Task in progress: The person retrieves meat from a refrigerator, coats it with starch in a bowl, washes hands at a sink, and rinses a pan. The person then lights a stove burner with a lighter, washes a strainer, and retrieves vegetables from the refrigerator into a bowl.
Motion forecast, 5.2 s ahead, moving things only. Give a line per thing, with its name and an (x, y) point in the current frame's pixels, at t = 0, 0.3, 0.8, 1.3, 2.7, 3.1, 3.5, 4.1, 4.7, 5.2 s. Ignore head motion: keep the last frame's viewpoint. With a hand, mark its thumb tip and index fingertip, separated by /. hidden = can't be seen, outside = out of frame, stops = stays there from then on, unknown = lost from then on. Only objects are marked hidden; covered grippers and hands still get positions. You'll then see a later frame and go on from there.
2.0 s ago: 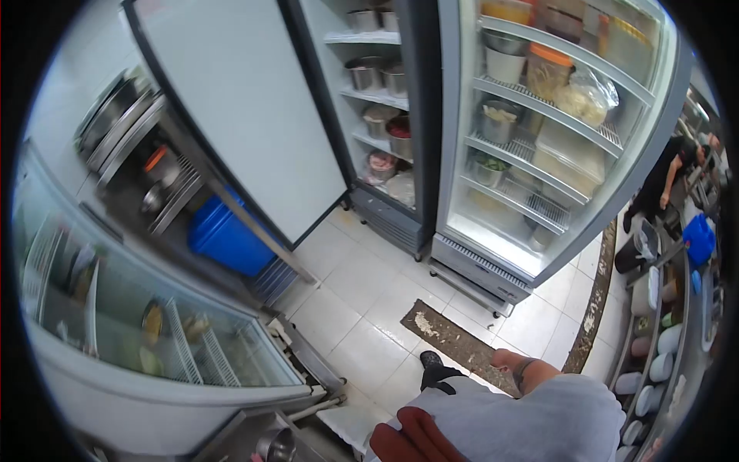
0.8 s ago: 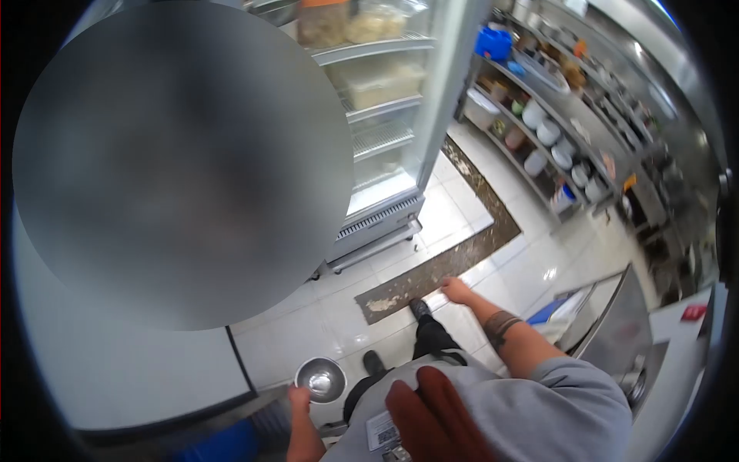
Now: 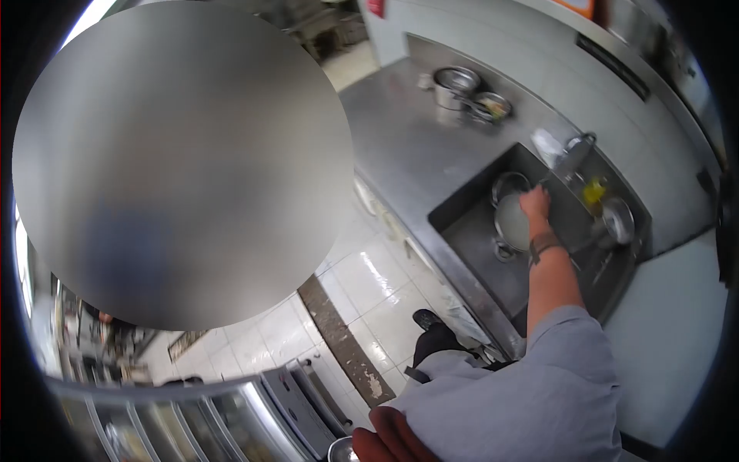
small steel mixing bowl: (343, 452) (321, 405) (314, 348) outside hidden hidden outside outside outside outside
glass refrigerator door: (162, 430) (162, 430) (162, 430) (162, 430) (162, 430) (142, 451) (137, 432) (189, 300) (174, 274) (192, 293)
left hand: (342, 429)/(339, 422) (318, 403)/(318, 396) (300, 363)/(297, 354) outside unknown
right hand: (527, 192)/(536, 187) (557, 175)/(571, 164) (538, 200)/(541, 201) (378, 178)/(380, 173) (367, 349)/(369, 342) (354, 352)/(357, 345) (358, 384)/(359, 379) (305, 375)/(297, 361) (311, 396)/(306, 379) (243, 426)/(232, 421)

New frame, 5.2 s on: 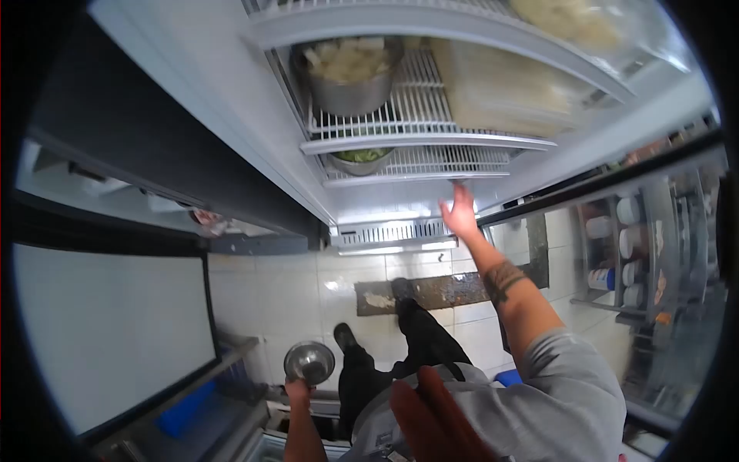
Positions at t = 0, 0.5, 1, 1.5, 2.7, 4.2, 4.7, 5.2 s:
small steel mixing bowl: (309, 363) (383, 329) (378, 320) (387, 285) (385, 235) (377, 305) (376, 309) (346, 291)
steel pot of pale strips: hidden (456, 161) (424, 180) (400, 185) (397, 187) (447, 163) hidden hidden
handful of pale strips: hidden hidden hidden hidden (381, 238) (374, 305) (373, 312) (348, 298)
left hand: (302, 379)/(298, 370) (373, 340)/(366, 328) (367, 329)/(363, 320) (376, 298)/(371, 285) (381, 255)/(370, 241) (372, 323)/(362, 310) (369, 331)/(358, 314) (340, 318)/(332, 299)
right hand: (441, 202)/(455, 185) (466, 131)/(460, 128) (447, 184)/(445, 180) (406, 196)/(406, 175) (394, 208)/(398, 198) (469, 141)/(467, 136) (435, 276)/(434, 281) (402, 245)/(401, 239)

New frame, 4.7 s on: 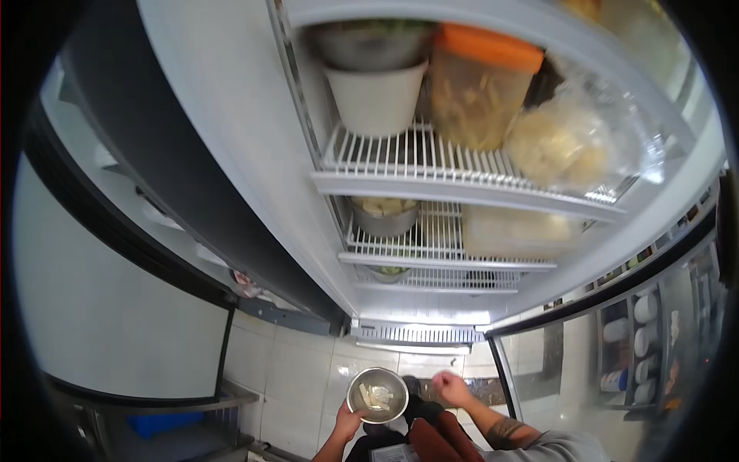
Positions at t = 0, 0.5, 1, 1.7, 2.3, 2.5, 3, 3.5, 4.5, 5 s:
small steel mixing bowl: (378, 395) (354, 375) (293, 374) (273, 382) (222, 373) (214, 387) (218, 392) (274, 422) outside outside
handful of pale strips: (374, 397) (354, 380) (292, 378) (271, 387) (221, 378) (214, 392) (216, 395) (270, 425) outside outside
small steel pot of meat: hidden hidden (163, 82) (163, 82) (159, 82) (142, 89) hidden hidden hidden hidden
left hand: (366, 413)/(360, 396) (343, 395)/(340, 379) (278, 384)/(282, 370) (240, 378)/(255, 374) (211, 387)/(214, 373) (207, 403)/(208, 390) (212, 403)/(217, 389) (243, 423)/(260, 414) (285, 441)/(290, 436) outside
right hand: (437, 376)/(435, 380) (405, 346)/(406, 342) (313, 392)/(327, 378) (296, 394)/(300, 395) (116, 123)/(121, 84) (97, 142)/(96, 111) (229, 408)/(242, 398) (304, 436)/(304, 433) outside outside

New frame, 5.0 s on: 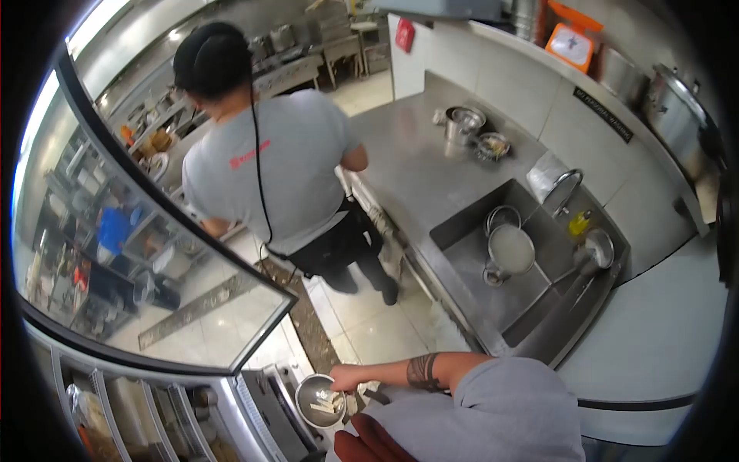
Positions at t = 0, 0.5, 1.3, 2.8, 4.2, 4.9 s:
small steel mixing bowl: (321, 401) (313, 426) (302, 459) (297, 449) outside outside
handful of pale strips: (327, 403) (319, 428) (309, 461) (304, 451) outside outside

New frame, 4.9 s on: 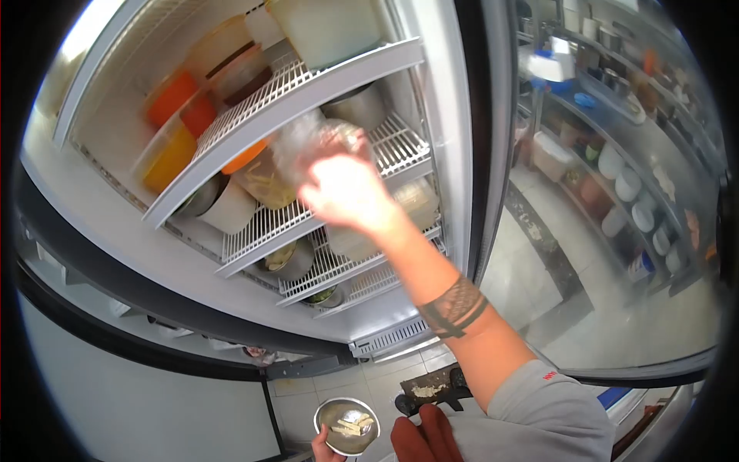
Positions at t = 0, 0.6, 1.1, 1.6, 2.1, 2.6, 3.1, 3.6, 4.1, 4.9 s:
small steel mixing bowl: (346, 426) (346, 430) (343, 441) (340, 436) (337, 414) (330, 404) (338, 419) (369, 439) (386, 447) (371, 455)
handful of pale strips: (351, 426) (351, 428) (349, 439) (346, 435) (345, 419) (337, 409) (342, 418) (373, 437) (388, 445) (372, 453)
clear plastic bag of pale food: (314, 148) (310, 166) (333, 154) (333, 154) (314, 164) (316, 167) (321, 158) stops
left hand: (319, 423)/(334, 415) (321, 432)/(336, 421) (325, 442)/(338, 432) (327, 447)/(337, 436) (325, 427)/(341, 420) (322, 411)/(338, 402) (315, 423)/(330, 411) (346, 439)/(362, 434) (367, 446)/(380, 444) (354, 457)/(366, 452)
right hand: (310, 190)/(322, 180) (309, 137)/(318, 121) (351, 108)/(349, 95) (348, 119)/(345, 100) (313, 158)/(327, 122) (325, 167)/(338, 131) (372, 210)/(372, 185) (422, 365)/(414, 362) (419, 395)/(418, 392) (479, 402)/(483, 402)

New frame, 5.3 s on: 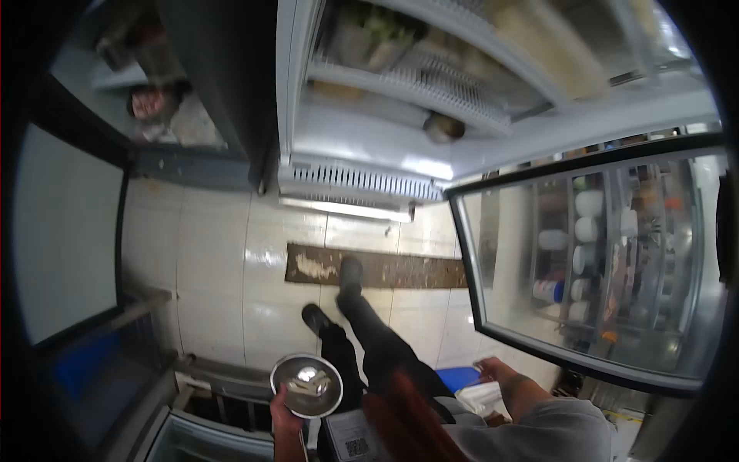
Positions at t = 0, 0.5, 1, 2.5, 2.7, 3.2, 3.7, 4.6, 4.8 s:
small steel mixing bowl: (306, 386) (276, 381) (265, 400) (95, 401) (90, 401) (82, 399) (122, 438) (123, 419) (129, 415)
glass refrigerator door: (583, 260) (624, 240) (610, 231) (578, 242) (491, 215) (374, 59) (495, 66) stops
handful of pale strips: (307, 385) (280, 382) (271, 403) (92, 393) (85, 392) (84, 399) (125, 440) (125, 416) (137, 413)
left hand: (279, 384)/(294, 375) (244, 388)/(259, 370) (232, 410)/(240, 394) (72, 392)/(59, 369) unknown
right hand: (476, 361)/(478, 362) (541, 350)/(543, 347) (500, 335)/(498, 334) (370, 345)/(373, 335) (349, 309)/(356, 282) (227, 327)/(220, 279) (203, 366)/(193, 325) (107, 396)/(129, 353) (114, 381)/(142, 341)

